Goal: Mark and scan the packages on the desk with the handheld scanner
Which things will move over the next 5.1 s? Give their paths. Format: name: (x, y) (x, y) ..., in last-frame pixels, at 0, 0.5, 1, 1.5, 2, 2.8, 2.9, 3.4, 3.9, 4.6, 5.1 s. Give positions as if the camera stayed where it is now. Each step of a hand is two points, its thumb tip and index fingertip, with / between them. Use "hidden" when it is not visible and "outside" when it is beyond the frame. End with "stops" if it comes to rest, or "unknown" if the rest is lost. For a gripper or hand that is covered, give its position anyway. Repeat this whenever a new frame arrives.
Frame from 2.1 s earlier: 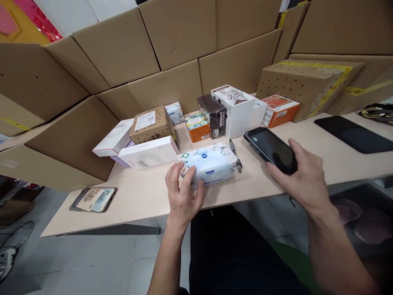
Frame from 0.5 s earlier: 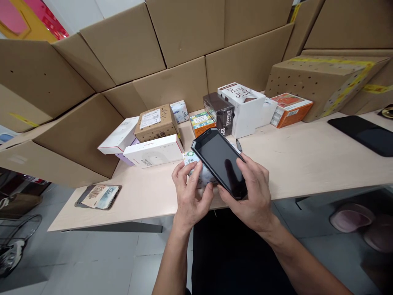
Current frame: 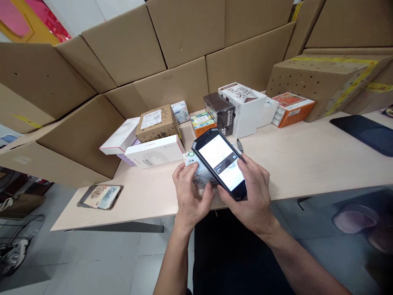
black handheld scanner: (221, 164) (222, 165) (286, 142) (286, 146) (289, 147) (294, 146) stops
floral tissue pack: (201, 170) (202, 170) (214, 163) (212, 165) (156, 170) (151, 166) stops
floral tissue pack: (179, 112) (179, 112) (179, 112) (179, 112) (179, 112) (174, 112) (173, 112) (160, 77) (205, 155) (210, 148) (211, 152)
left hand: (209, 183)/(200, 164) (207, 182)/(201, 166) (200, 179)/(193, 164) (187, 175)/(190, 169) (128, 176)/(129, 173) (195, 188)/(199, 182) (195, 189)/(199, 182) (195, 188)/(199, 182) (182, 182)/(188, 181) (192, 163)/(188, 157) (199, 166)/(187, 152)
right hand: (220, 184)/(238, 160) (221, 184)/(239, 159) (271, 160)/(300, 135) (278, 157)/(297, 141) (285, 152)/(303, 137) (176, 120)/(176, 107) (176, 121)/(178, 108) (178, 91)/(174, 66) (216, 168)/(205, 142) (226, 145)/(219, 136) (222, 144)/(219, 145)

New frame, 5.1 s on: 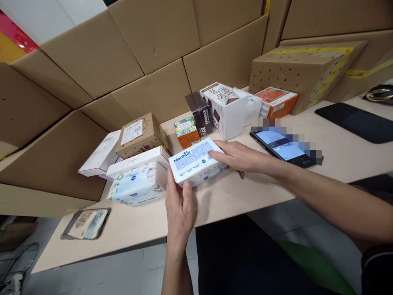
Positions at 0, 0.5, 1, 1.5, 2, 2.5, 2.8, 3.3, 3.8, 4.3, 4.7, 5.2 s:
black handheld scanner: (285, 146) (285, 146) (285, 146) (285, 146) (285, 146) (285, 146) (285, 146) (285, 146) (285, 146) (285, 146) (278, 144) (250, 149)
black pen: (241, 174) (241, 174) (232, 163) (246, 125) (206, 134) (210, 128) (208, 130) (208, 130) (239, 135) (236, 152) (243, 156) (243, 156)
left hand: (187, 181)/(173, 165) (190, 185)/(167, 172) (193, 187)/(185, 171) (197, 186)/(192, 171) (196, 186)/(193, 171) (196, 186)/(193, 172) (197, 187)/(194, 172) (196, 187)/(194, 173) (196, 188)/(193, 172) (197, 188)/(193, 171) (198, 188)/(192, 171) (201, 189)/(194, 175)
right hand: (209, 153)/(207, 152) (208, 143)/(213, 147) (229, 156)/(227, 160) (236, 129)/(235, 127) (192, 144)/(190, 149) (195, 144)/(200, 150) (194, 146)/(201, 153) (193, 146)/(200, 153) (230, 145)/(235, 148) (242, 154)/(251, 150) (273, 158)/(289, 136) (249, 175)/(274, 144)

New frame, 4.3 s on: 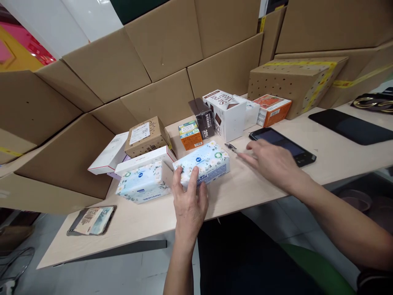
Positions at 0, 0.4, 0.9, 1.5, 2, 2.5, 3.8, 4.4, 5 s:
black handheld scanner: (282, 145) (276, 146) (255, 150) (218, 163) (216, 164) (216, 163) (228, 159) (286, 144) (286, 145)
floral tissue pack: (201, 165) (201, 164) (202, 164) (192, 170) (192, 171) (192, 171) (196, 168) (201, 165) (204, 164)
left hand: (200, 184)/(197, 168) (201, 185)/(196, 168) (204, 185)/(199, 170) (210, 187)/(194, 167) (212, 188)/(198, 165) (210, 188)/(199, 165) (208, 187)/(195, 167) (204, 186)/(191, 168) (204, 186)/(181, 167)
right hand: (242, 153)/(251, 150) (271, 158)/(285, 138) (249, 171)/(270, 142) (222, 183)/(233, 156) (221, 183)/(229, 158) (221, 183)/(230, 156) (229, 179)/(245, 152) (274, 155)/(290, 134) (225, 174)/(222, 162)

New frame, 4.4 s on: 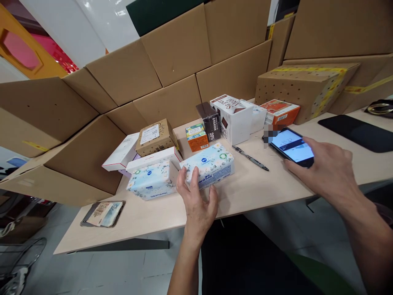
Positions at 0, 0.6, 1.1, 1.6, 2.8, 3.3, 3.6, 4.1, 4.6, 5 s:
floral tissue pack: (207, 166) (210, 165) (129, 152) (138, 127) stops
small orange printed box: (197, 137) (197, 137) (197, 137) (195, 138) (207, 165) (205, 157) (204, 160) (204, 167) (212, 166) (213, 166)
left hand: (210, 186)/(197, 168) (209, 186)/(188, 167) (132, 169)/(75, 153) (128, 145)/(90, 131) (197, 177)/(191, 167) (209, 178)/(198, 164) unknown
right hand: (280, 159)/(297, 139) (230, 175)/(228, 163) (168, 164)/(158, 146) (172, 129)/(170, 123) (208, 151)/(215, 151) (215, 153)/(208, 145) (212, 147)/(213, 151) (213, 143)/(207, 146) (210, 145)/(203, 150) (215, 146)/(212, 139)

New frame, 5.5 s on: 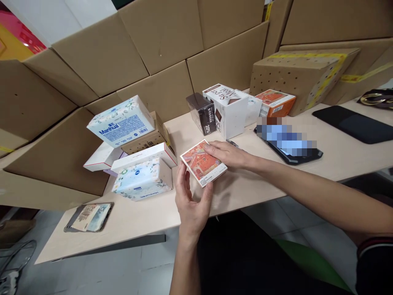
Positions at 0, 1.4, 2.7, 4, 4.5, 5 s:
black handheld scanner: (287, 143) (287, 143) (287, 143) (282, 141) (265, 141) (215, 161)
black pen: (233, 143) (224, 135) (223, 132) (236, 154) stops
small orange printed box: (203, 163) (210, 164) (212, 164) (200, 170) stops
left hand: (210, 184)/(184, 164) (213, 182)/(206, 165) (215, 182)/(207, 164) (216, 188)/(217, 186) (217, 188)/(216, 179) (213, 188)/(198, 165)
right hand: (201, 146)/(198, 156) (206, 145)/(207, 142) (206, 144)/(211, 148) (267, 150)/(290, 127) (261, 155)/(277, 131) (218, 179)/(228, 151)

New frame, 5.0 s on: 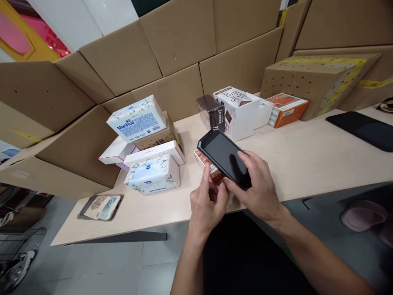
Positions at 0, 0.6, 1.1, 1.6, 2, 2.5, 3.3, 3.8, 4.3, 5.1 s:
black handheld scanner: (226, 159) (227, 160) (227, 160) (226, 161) (229, 161) (272, 151) (298, 143) (310, 145) stops
small orange printed box: (209, 167) (209, 167) (209, 167) (209, 167) (209, 167) (209, 167) (209, 167) (202, 147) (191, 142) (191, 142)
dark brown box: (211, 113) (211, 113) (211, 113) (211, 113) (211, 113) (211, 113) (211, 113) (211, 113) (205, 107) (203, 91)
left hand: (222, 186)/(208, 162) (222, 185)/(207, 160) (221, 184)/(206, 159) (219, 183)/(199, 161) (218, 180)/(195, 160) (217, 180)/(195, 160) (216, 181)/(198, 161) (210, 179)/(190, 162) (212, 180)/(193, 162) (206, 178)/(188, 163)
right hand: (227, 177)/(238, 150) (227, 178)/(238, 151) (229, 178)/(240, 151) (227, 178)/(239, 151) (226, 179)/(239, 152) (266, 165)/(282, 139) (274, 155)/(288, 133) (204, 159)/(197, 145) (198, 123)/(201, 110) (219, 99)/(216, 78)

